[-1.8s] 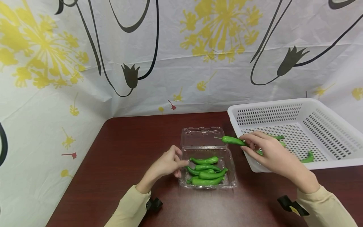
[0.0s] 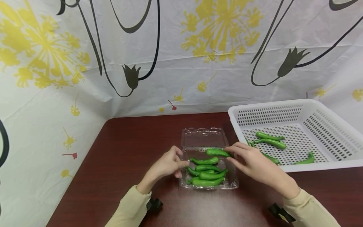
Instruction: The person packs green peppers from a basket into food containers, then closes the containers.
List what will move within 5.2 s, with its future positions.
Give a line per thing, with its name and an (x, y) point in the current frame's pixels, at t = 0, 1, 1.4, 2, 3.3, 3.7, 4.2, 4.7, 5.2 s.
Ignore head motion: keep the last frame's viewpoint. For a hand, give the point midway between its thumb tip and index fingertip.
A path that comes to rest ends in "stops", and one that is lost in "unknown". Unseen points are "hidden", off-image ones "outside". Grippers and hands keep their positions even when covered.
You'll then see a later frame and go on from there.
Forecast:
dark green pepper with thick end: (218, 153) (214, 159) (213, 161) (210, 165) (208, 169) stops
right hand: (230, 155) (225, 160) (221, 161) (220, 166) (217, 171) (218, 171) (217, 170) (218, 168) (220, 167)

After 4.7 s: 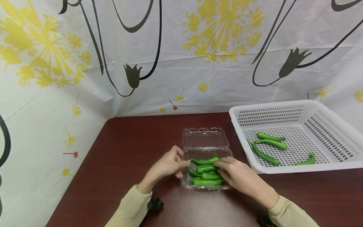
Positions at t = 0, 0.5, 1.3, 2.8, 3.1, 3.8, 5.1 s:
right hand: (219, 168) (220, 167) (219, 166) (221, 161) (225, 158) (230, 153) (242, 144)

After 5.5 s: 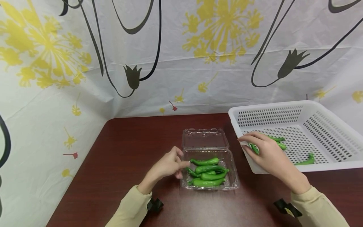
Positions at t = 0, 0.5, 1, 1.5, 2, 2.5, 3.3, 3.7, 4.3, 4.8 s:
right hand: (244, 144) (246, 143) (250, 142) (254, 141) (256, 141) (256, 144) (257, 147) (258, 149) (258, 155) (259, 156)

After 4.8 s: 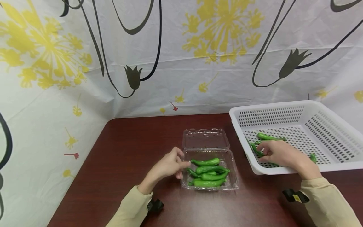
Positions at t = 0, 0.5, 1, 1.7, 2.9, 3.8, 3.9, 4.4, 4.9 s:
long curved green pepper: (260, 154) (260, 154) (260, 154) (263, 156) (263, 153) (262, 147) (262, 146) (262, 142) (263, 140)
right hand: (260, 157) (261, 156) (262, 156) (269, 160) (269, 156) (265, 150) (265, 149) (266, 145) (267, 143)

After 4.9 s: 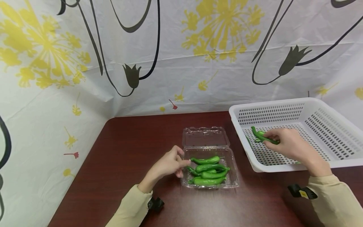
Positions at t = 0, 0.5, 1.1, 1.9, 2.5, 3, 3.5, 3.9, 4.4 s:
long curved green pepper: (263, 139) (264, 137) (265, 137) (261, 138) (256, 140) (253, 140) (249, 142) (245, 143) (241, 143)
right hand: (267, 141) (267, 141) (268, 141) (265, 142) (261, 143) (258, 143) (253, 144) (251, 146) (247, 146)

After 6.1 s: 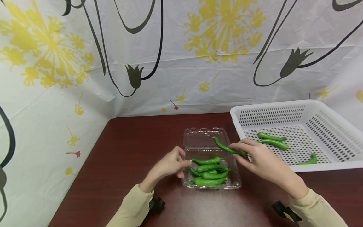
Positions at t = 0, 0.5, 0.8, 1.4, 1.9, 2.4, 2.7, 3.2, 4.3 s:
long curved green pepper: (228, 149) (223, 153) (221, 154) (218, 159) (212, 164) (210, 166) (209, 167) stops
right hand: (235, 152) (230, 155) (228, 156) (225, 161) (220, 166) (219, 170) (218, 172) (216, 174) (215, 172)

